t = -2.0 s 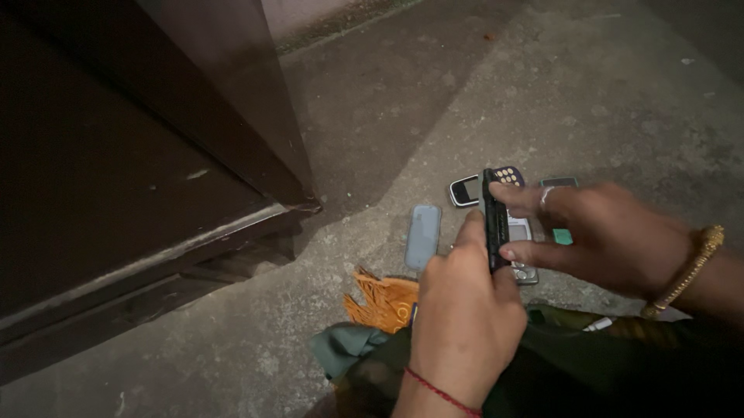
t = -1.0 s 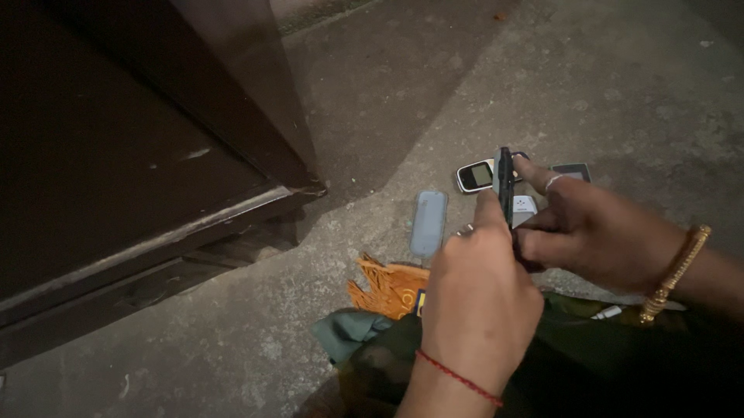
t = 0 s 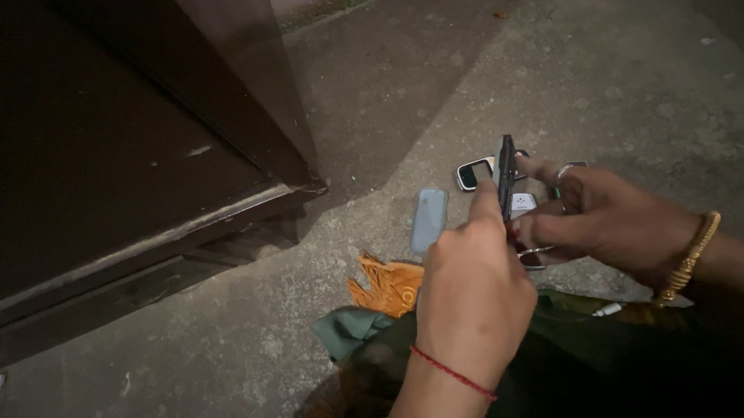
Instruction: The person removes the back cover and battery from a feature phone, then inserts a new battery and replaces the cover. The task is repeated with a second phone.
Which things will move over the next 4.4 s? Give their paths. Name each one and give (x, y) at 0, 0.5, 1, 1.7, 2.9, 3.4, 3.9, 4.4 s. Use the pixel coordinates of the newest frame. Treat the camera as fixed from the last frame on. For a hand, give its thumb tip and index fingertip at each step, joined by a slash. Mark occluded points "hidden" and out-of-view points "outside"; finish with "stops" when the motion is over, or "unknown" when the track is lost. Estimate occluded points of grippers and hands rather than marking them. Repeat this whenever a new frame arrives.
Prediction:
black Monix battery: hidden hidden hidden (496, 190) (489, 201) (493, 204) (501, 208) (502, 208)
left hand: (503, 253)/(476, 187) (504, 257)/(479, 191) (504, 252)/(480, 181) (486, 232)/(480, 182) (509, 229)/(485, 192) (508, 239)/(456, 153) (497, 233)/(473, 180) (511, 237)/(485, 177)
right hand: (517, 222)/(530, 168) (515, 236)/(525, 162) (524, 211)/(523, 139) (537, 187)/(540, 208) (536, 227)/(525, 196) (530, 226)/(519, 202) (539, 219)/(535, 201) (544, 215)/(538, 197)

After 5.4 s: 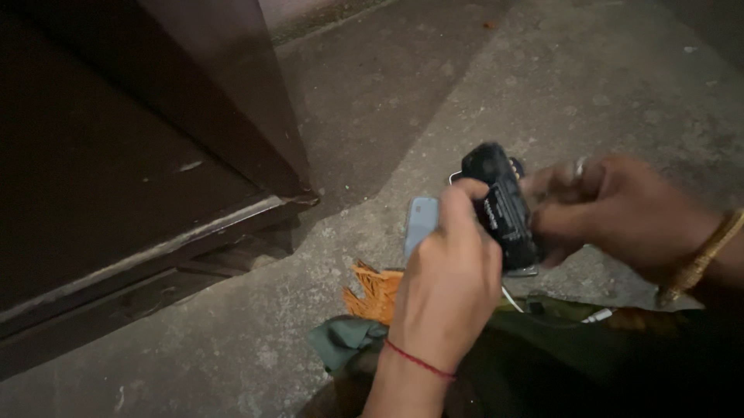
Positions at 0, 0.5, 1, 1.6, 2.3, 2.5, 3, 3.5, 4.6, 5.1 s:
black feature phone with open back: (500, 207) (491, 200) (496, 194) (488, 195) (489, 196) (489, 197) (496, 188) (494, 195) (504, 220) (514, 214)
black Monix battery: (499, 214) (485, 208) (491, 205) (484, 208) (484, 209) (482, 209) (482, 204) (472, 211) (489, 225) (495, 226)
left hand: (489, 235)/(474, 190) (511, 222)/(453, 178) (514, 225)/(456, 181) (521, 234)/(457, 175) (507, 238)/(457, 177) (486, 234)/(446, 166) (505, 230)/(465, 168) (478, 226)/(468, 180) (509, 251)/(465, 202) (497, 252)/(478, 193)
right hand: (539, 222)/(537, 216) (523, 207)/(508, 198) (520, 204)/(498, 202) (522, 207)/(502, 196) (516, 215)/(497, 194) (519, 220)/(503, 203) (522, 206)/(496, 190) (518, 207)/(500, 192) (504, 228)/(492, 209) (522, 220)/(508, 210)

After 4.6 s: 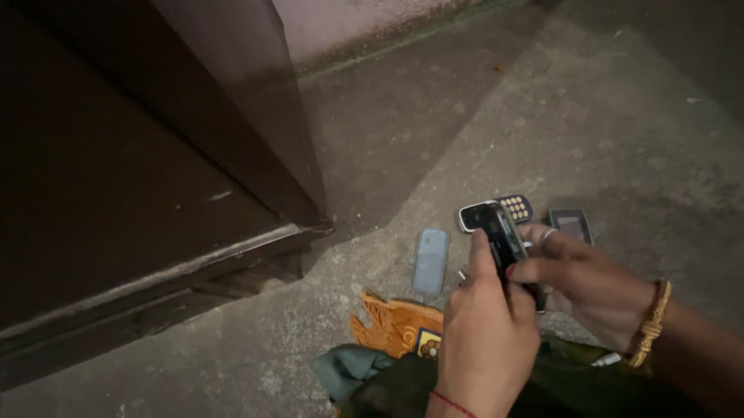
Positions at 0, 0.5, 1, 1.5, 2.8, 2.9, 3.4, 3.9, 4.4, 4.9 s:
black feature phone with open back: (511, 257) (521, 251) (526, 245) (517, 251) (524, 253) (526, 253) (513, 252) (503, 249) (503, 249) (514, 249)
black Monix battery: (498, 262) (503, 264) (505, 265) (508, 262) (525, 260) (527, 261) (512, 262) (504, 255) (504, 257) (516, 256)
left hand: (517, 289)/(473, 238) (506, 290)/(487, 231) (493, 278)/(483, 247) (498, 271)/(472, 240) (524, 272)/(485, 252) (523, 265)/(492, 251) (516, 286)/(497, 262) (506, 277)/(491, 253) (511, 277)/(488, 253) (519, 284)/(499, 254)
right hand: (511, 265)/(499, 245) (529, 258)/(515, 246) (531, 227)/(509, 238) (553, 198)/(498, 227) (568, 190)/(502, 230) (567, 188)/(500, 228) (527, 224)/(498, 237) (532, 282)/(510, 244) (520, 281)/(506, 246) (542, 280)/(521, 246)

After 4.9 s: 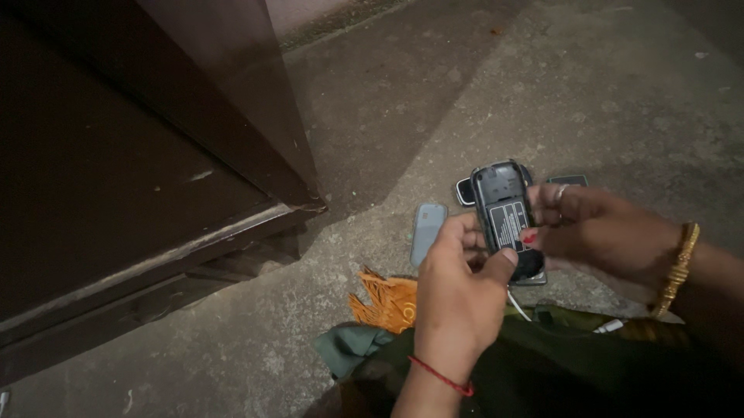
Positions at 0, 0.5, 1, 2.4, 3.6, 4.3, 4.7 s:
black Monix battery: (509, 228) (506, 229) (518, 229) (524, 231) (535, 238) (556, 224) (562, 226)
left hand: (512, 254)/(492, 226) (508, 256)/(484, 228) (520, 256)/(503, 225) (516, 269)/(503, 204) (515, 284)/(499, 205) (474, 265)/(472, 197) (482, 261)/(479, 197)
right hand: (536, 250)/(516, 217) (522, 243)/(508, 216) (516, 235)/(509, 219) (533, 239)/(539, 170) (542, 252)/(501, 186) (539, 190)/(522, 206) (536, 185)/(524, 203)

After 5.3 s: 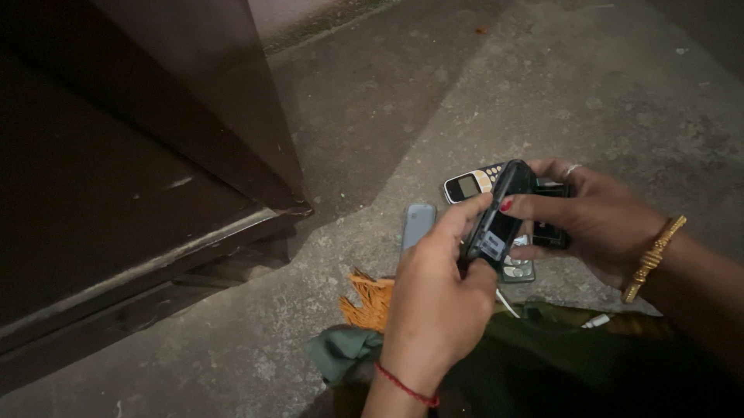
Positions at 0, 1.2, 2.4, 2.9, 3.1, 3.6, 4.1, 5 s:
black feature phone with open back: (498, 219) (492, 235) (491, 225) (491, 229) (488, 233) (498, 232) (496, 230) (488, 227)
black Monix battery: (552, 216) (525, 219) (550, 221) (567, 237) (580, 241) (587, 236) (593, 240) (585, 242)
left hand: (485, 259)/(492, 194) (494, 270)/(485, 211) (461, 273)/(470, 210) (452, 265)/(455, 208) (450, 257)/(452, 209) (479, 258)/(485, 231) (476, 247)/(481, 231) (475, 244)/(474, 234)
right hand: (509, 205)/(511, 186) (495, 227)/(499, 173) (534, 193)/(515, 190) (529, 210)/(516, 196) (528, 220)/(536, 214) (524, 200)/(511, 200) (519, 207)/(508, 190) (515, 195)/(533, 208)

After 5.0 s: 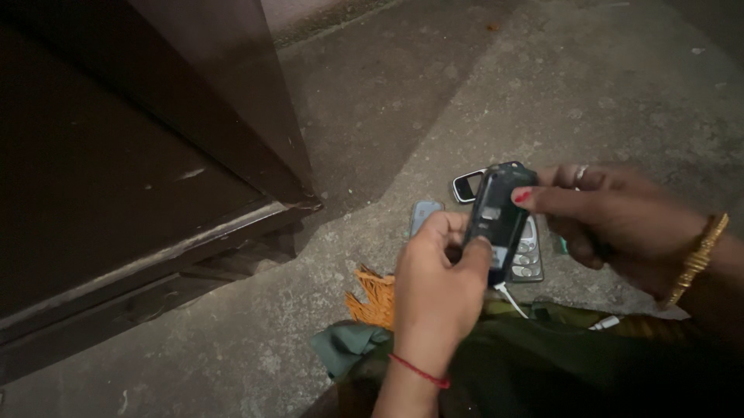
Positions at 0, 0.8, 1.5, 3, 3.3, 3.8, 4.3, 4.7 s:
black feature phone with open back: (498, 225) (526, 217) (525, 216) (513, 224) (526, 217) (526, 220) (507, 223) (503, 223)
black Monix battery: (595, 242) (579, 245) (571, 234) (532, 261) (526, 254) (503, 229) (500, 237) (495, 239)
left hand: (484, 242)/(483, 232) (536, 243)/(512, 209) (516, 235)/(513, 213) (534, 271)/(524, 249) (529, 266)/(512, 261) (503, 253)/(480, 196) (503, 256)/(487, 199) (497, 256)/(487, 206)
right hand: (525, 193)/(543, 207) (528, 199)/(523, 229) (528, 186)/(527, 220) (514, 206)/(507, 221) (523, 194)/(523, 195) (535, 181)/(518, 206) (526, 188)/(511, 207) (524, 193)/(511, 208)

